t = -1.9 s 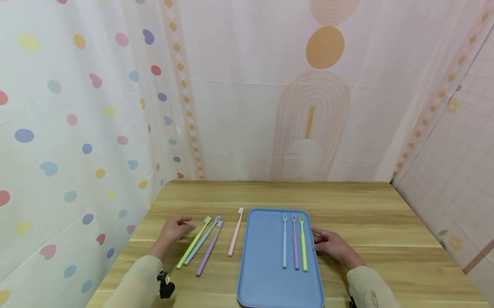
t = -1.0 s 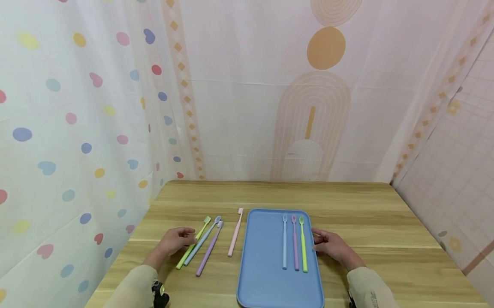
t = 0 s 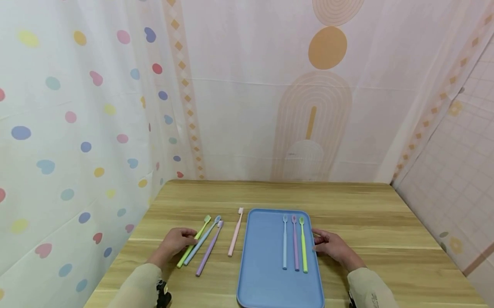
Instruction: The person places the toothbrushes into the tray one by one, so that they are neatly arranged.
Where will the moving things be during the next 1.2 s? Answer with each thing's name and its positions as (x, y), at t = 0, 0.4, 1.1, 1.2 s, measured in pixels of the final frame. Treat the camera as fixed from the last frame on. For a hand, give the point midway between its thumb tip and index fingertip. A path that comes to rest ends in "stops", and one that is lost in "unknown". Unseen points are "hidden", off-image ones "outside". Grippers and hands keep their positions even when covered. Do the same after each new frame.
lime green toothbrush: (194, 242) (193, 240) (196, 225) (199, 223)
left hand: (187, 237) (187, 237) (188, 220) (190, 219)

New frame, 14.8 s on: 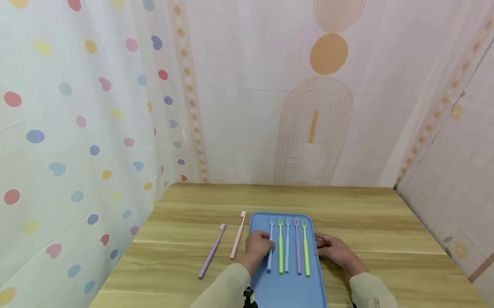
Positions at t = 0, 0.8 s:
left hand: (260, 239) (253, 228)

